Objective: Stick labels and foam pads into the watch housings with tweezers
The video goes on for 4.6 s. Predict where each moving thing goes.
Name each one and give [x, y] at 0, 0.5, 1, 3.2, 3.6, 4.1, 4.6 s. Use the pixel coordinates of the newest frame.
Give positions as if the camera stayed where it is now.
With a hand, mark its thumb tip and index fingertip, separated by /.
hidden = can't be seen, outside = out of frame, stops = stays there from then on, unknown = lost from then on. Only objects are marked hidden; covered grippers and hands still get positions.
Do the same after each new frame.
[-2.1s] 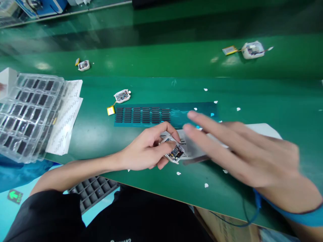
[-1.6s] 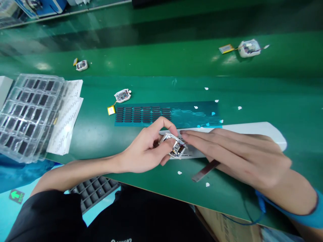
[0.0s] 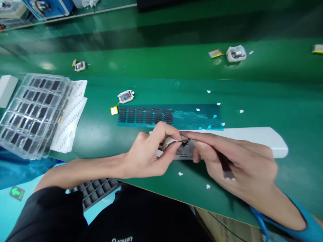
metal tweezers: [226, 168] [211, 149] [205, 159] [260, 131] [257, 129] [248, 128] [241, 129]
white watch housing with battery: [174, 143] [176, 146] [176, 148] [176, 134] [182, 140] [182, 142] [173, 144]
small white label: hidden hidden hidden [189, 133] [178, 141] [175, 141] hidden
left hand: [176, 143]/[176, 142] [184, 150]/[176, 144] [183, 152]/[176, 141] [181, 139]/[192, 128] [187, 153]/[199, 131] [184, 153]/[197, 132] [175, 143]/[191, 139]
right hand: [193, 141]/[181, 130] [187, 140]/[185, 145] [187, 142]/[176, 143] [239, 119]/[216, 135] [217, 127]/[202, 137] [211, 126]/[197, 137] [203, 128]/[196, 148]

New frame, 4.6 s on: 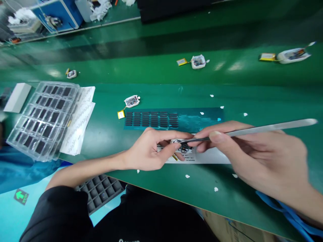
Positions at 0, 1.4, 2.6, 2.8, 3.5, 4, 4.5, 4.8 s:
metal tweezers: [247, 131] [244, 152] [212, 170] [205, 170] [200, 175] [202, 169] [202, 165] [220, 178]
white watch housing with battery: [181, 146] [147, 95] [161, 118] [160, 121] [159, 124] [163, 122] [162, 122] [157, 107]
left hand: [182, 145]/[198, 141] [150, 100]/[154, 101] [172, 123]/[156, 124] [170, 124]/[154, 127] [176, 125]/[154, 131] [170, 124]/[164, 115] [170, 125]/[162, 116] [168, 112]/[154, 99]
right hand: [210, 130]/[204, 149] [211, 135]/[204, 125] [202, 153]/[182, 141] [201, 150]/[180, 139] [193, 155]/[170, 146] [188, 153]/[173, 142] [192, 148]/[176, 139] [201, 155]/[183, 147]

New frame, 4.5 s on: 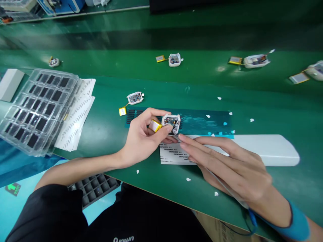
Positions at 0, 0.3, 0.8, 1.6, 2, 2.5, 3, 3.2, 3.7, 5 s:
metal tweezers: [212, 173] [232, 189] [218, 194] [224, 181] [219, 169] [208, 171] [224, 162] [233, 169] [236, 192] [229, 158]
white watch housing with battery: [171, 124] [170, 107] [145, 90] [114, 69] stops
white watch housing with battery: [175, 60] [175, 60] [175, 60] [190, 144] [185, 144] [181, 144] [180, 146] [184, 153] [189, 157] [188, 153]
left hand: [178, 127]/[169, 117] [179, 113]/[163, 97] [154, 65]/[156, 58] [198, 142]/[203, 136] [188, 145]/[197, 137] [183, 143]/[194, 135] [190, 141]/[191, 141] [191, 150]/[196, 151] [196, 157]/[199, 154] [190, 150]/[183, 150]
right hand: [199, 153]/[186, 144] [210, 162]/[193, 152] [209, 180]/[185, 163] [199, 151]/[203, 143] [198, 145]/[199, 148] [198, 149]/[189, 142] [199, 144]/[193, 146] [204, 144]/[201, 147] [214, 153]/[207, 134] [197, 145]/[190, 143]

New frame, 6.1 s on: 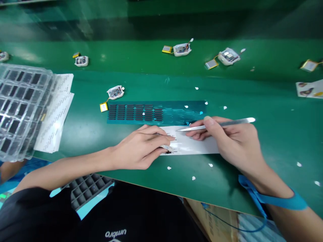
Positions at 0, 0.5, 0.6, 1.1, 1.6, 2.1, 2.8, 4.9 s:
metal tweezers: [217, 125] [222, 123] [229, 122] [234, 139] [225, 139] [224, 139] [191, 106] hidden
white watch housing with battery: [167, 145] [164, 141] [167, 143] [166, 142] [164, 141] [164, 142] [147, 120] [145, 112]
small white label: hidden [178, 130] [180, 127] [165, 142] [161, 142] [160, 141] hidden hidden
left hand: [166, 149]/[172, 146] [164, 145]/[165, 145] [165, 146]/[170, 144] [166, 152]/[182, 133] [166, 153]/[182, 130] [166, 152]/[179, 131] [152, 118]/[156, 118] [154, 115]/[145, 116]
right hand: [198, 117]/[191, 137] [206, 115]/[196, 137] [214, 115]/[199, 133] [204, 129]/[194, 151] [196, 129]/[185, 138] [195, 132]/[184, 137] [174, 108]/[168, 115] unknown

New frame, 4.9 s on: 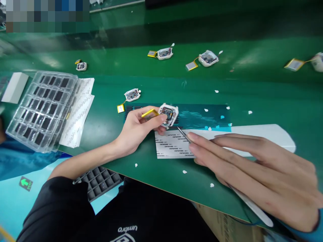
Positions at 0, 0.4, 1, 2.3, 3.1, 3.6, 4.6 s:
metal tweezers: hidden hidden [204, 167] [237, 184] [226, 148] [206, 162] [221, 161]
white watch housing with battery: [169, 115] [165, 119] [168, 121] [132, 63] [117, 64] stops
white watch housing with battery: [165, 53] [165, 53] [165, 53] [165, 53] [207, 142] [186, 139] [183, 143]
left hand: [175, 118]/[164, 119] [176, 120]/[159, 125] [178, 125]/[166, 122] [134, 58]/[136, 54] [203, 137]/[203, 136] [185, 136]/[199, 129] [198, 142]/[194, 139]

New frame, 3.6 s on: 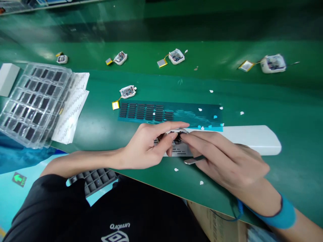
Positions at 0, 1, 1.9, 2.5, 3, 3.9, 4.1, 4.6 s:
metal tweezers: [195, 160] [209, 159] [192, 164] [208, 139] [258, 125] [225, 121] [260, 113] [251, 130]
white watch housing with battery: [175, 136] [172, 140] [172, 139] [171, 143] [176, 143] [175, 142] [175, 141] [183, 140]
small white label: hidden hidden hidden hidden hidden [184, 138] [193, 130] [178, 142]
left hand: [176, 134]/[190, 128] [188, 140]/[184, 137] [180, 141]/[173, 133] [177, 142]/[171, 141] [177, 143]/[182, 141] [170, 142]/[179, 139] [175, 141]/[183, 140] [182, 151]/[197, 133]
right hand: [201, 140]/[183, 137] [189, 137]/[182, 127] [195, 147]/[180, 131] [180, 136]/[176, 136] [235, 111]/[210, 141] [207, 115]/[197, 133] [235, 109]/[215, 126] [218, 127]/[203, 142]

